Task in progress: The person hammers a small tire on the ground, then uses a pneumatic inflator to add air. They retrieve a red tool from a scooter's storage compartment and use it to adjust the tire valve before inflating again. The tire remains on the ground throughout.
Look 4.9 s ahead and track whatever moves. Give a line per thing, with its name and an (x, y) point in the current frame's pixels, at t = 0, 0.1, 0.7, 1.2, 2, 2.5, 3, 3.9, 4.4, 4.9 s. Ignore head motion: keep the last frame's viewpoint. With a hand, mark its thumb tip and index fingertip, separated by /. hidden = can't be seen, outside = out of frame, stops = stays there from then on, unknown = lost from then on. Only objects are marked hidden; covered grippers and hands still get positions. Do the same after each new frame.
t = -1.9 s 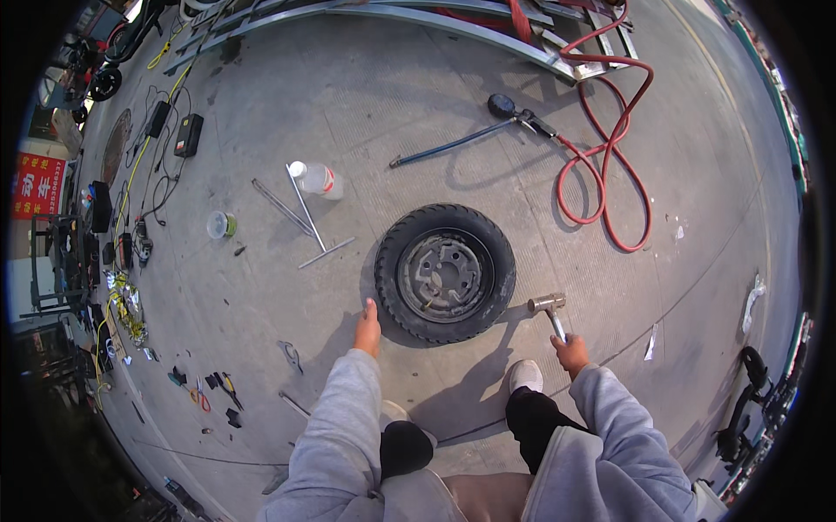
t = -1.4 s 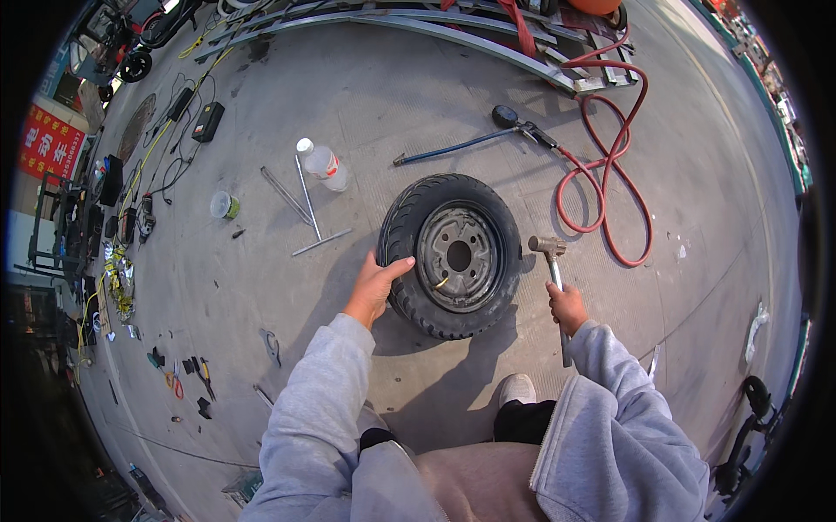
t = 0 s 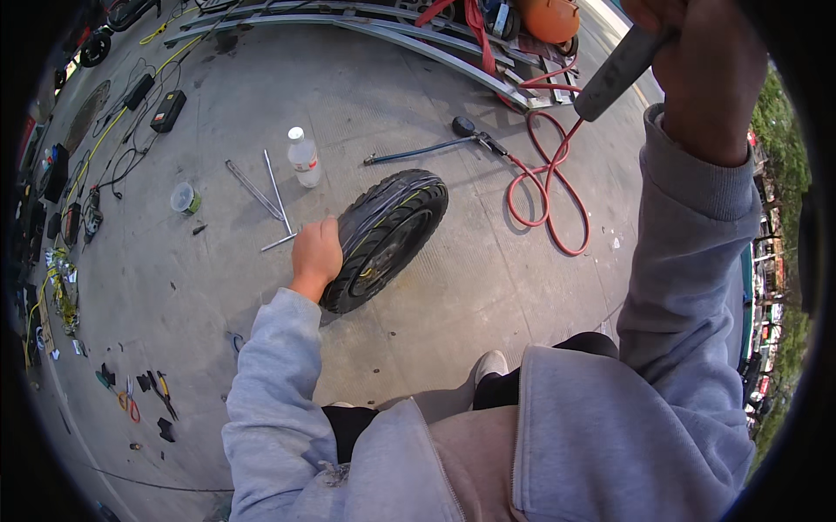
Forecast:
small black tire on metal rim: (383, 240) (379, 241) (379, 258) (359, 254) (339, 267) (353, 295) (306, 294) (281, 314) (321, 298) (344, 246)
metal-handled hammer: (624, 65) (607, 62) (393, 224) (398, 231) (407, 245) (396, 236) (524, 48) (381, 255) (414, 214) (650, 39)
left hand: (332, 218)/(333, 231) (324, 221)/(326, 233) (332, 225)/(345, 232) (299, 228)/(304, 242) (262, 291)/(282, 291) (352, 287)/(326, 285) (251, 258)/(260, 271) (195, 308)/(222, 308) (336, 268)/(302, 264) (294, 210)/(300, 229)

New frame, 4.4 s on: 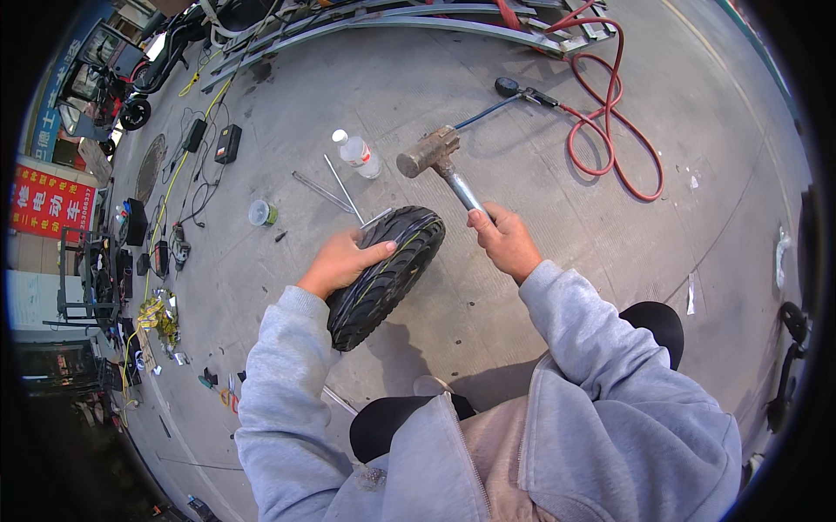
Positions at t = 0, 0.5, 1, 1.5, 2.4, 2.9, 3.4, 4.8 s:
small black tire on metal rim: (387, 277) (407, 226) (413, 223) (403, 230) (364, 252) (383, 246) (394, 247) (381, 258)
metal-handled hammer: (457, 184) outside outside (413, 208) (403, 142) (390, 64) (394, 147) (485, 92)
left hand: (390, 247)/(366, 249) (351, 203)/(364, 219) (353, 224)/(359, 235) (344, 230)/(360, 239) (301, 234)/(313, 235) (313, 226)/(329, 241) (313, 238)/(338, 252) (310, 290)/(310, 279)

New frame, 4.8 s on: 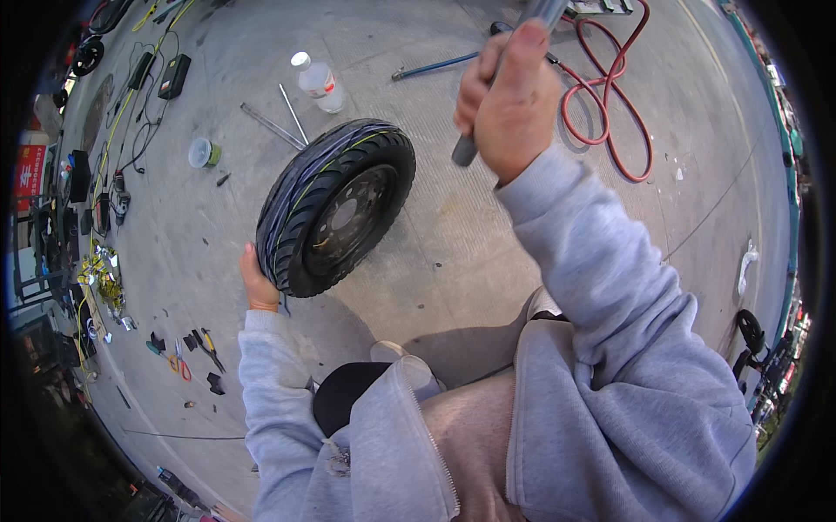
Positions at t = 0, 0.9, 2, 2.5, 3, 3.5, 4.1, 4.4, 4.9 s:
small black tire on metal rim: (337, 207) (357, 233) stops
metal-handled hammer: (538, 20) (534, 191) stops
tire inflator with gauge and hose: (504, 33) (504, 33) (434, 170) (447, 170) (450, 172) (455, 170) (472, 163) stops
left hand: (253, 245)/(254, 231) (321, 302)/(337, 309) (359, 286)/(359, 278) (357, 282)/(357, 277) (357, 282)/(357, 277) (366, 283)/(360, 273) stops
right hand: (465, 79)/(451, 113) (467, 93)/(456, 70) (384, 273)/(375, 252) (386, 274)/(387, 266) (382, 276)/(387, 270) (379, 283)/(366, 259) (511, 165)/(494, 148) stops

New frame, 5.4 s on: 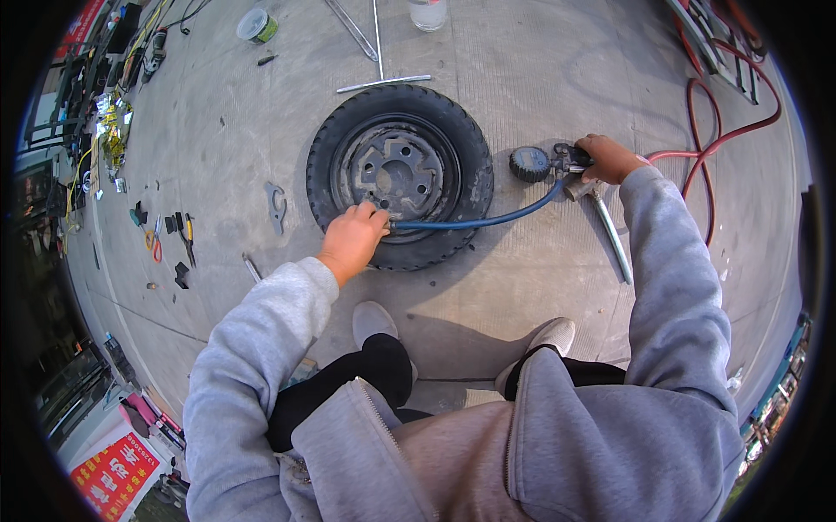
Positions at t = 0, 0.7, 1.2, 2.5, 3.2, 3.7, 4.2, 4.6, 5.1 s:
left hand: (387, 231)/(388, 212) (348, 262)/(339, 237) (337, 302)/(335, 293) (422, 390)/(418, 327) unknown
right hand: (589, 179)/(578, 150) (593, 179)/(582, 140) (404, 228)/(407, 209) (623, 476)/(631, 459) unknown

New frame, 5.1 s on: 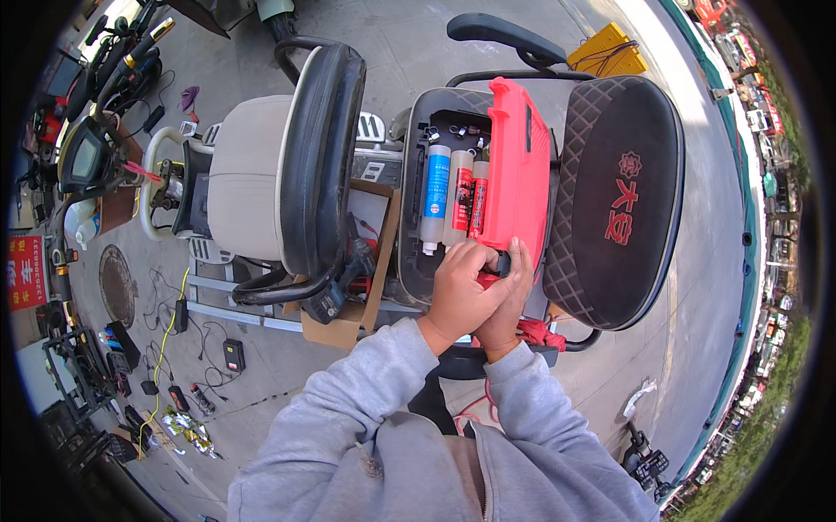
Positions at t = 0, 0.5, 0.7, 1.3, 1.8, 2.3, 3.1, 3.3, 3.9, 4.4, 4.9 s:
red tool case lid: (517, 170) (540, 195) (554, 198) (561, 205) (568, 196) (568, 193) (529, 192) (494, 188) (470, 212) stops
red-handled valve tool: hidden hidden hidden hidden hidden hidden (413, 132) (341, 327) (419, 486) (412, 482) (427, 510)
left hand: (507, 274)/(489, 267) (483, 181)/(484, 173) (497, 210)/(496, 175) (482, 177)/(481, 150) (511, 156)/(515, 142) (501, 127)/(488, 139) (414, 178)/(415, 157) (351, 384)/(345, 334) (430, 505)/(426, 488) outside outside
right hand: (471, 277)/(517, 240) (519, 295)/(562, 259) (532, 300)/(577, 269) (559, 295)/(590, 282) (560, 299)/(584, 287) (562, 298)/(584, 286) (492, 285)/(541, 261) (456, 286)/(481, 244) (423, 487)/(416, 480) (417, 485)/(413, 479) (427, 512)/(425, 509)

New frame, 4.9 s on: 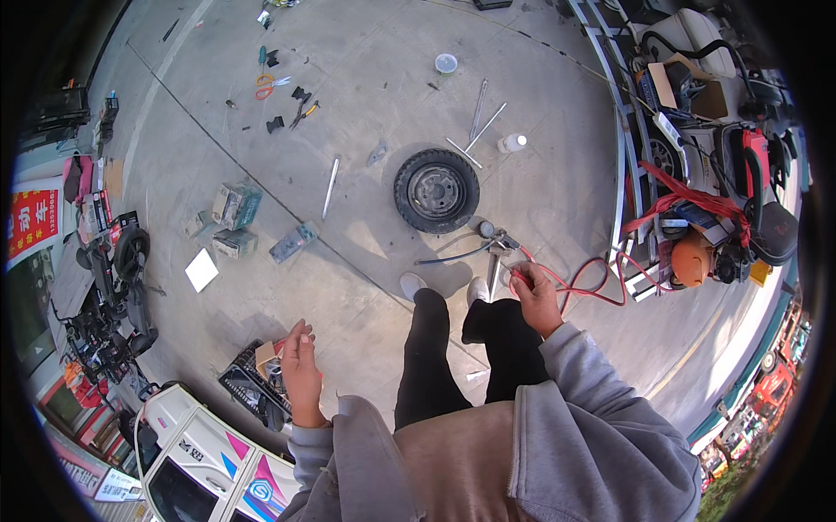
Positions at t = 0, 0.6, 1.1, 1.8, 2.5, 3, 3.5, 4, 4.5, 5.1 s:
red-handled valve tool: (519, 275) (434, 218) (425, 210) (423, 209) (422, 206) (428, 208) stops
left hand: (305, 334)/(302, 320) (394, 226)/(396, 216) (411, 203)/(414, 201) stops
right hand: (513, 278)/(514, 271) (433, 218)/(434, 215) (425, 212)/(426, 210) (423, 212)/(425, 208) (422, 208)/(427, 208) (432, 217)/(434, 216) (433, 212)/(438, 211) (437, 214)/(440, 210) (431, 221)/(440, 214) (437, 216)/(440, 212)

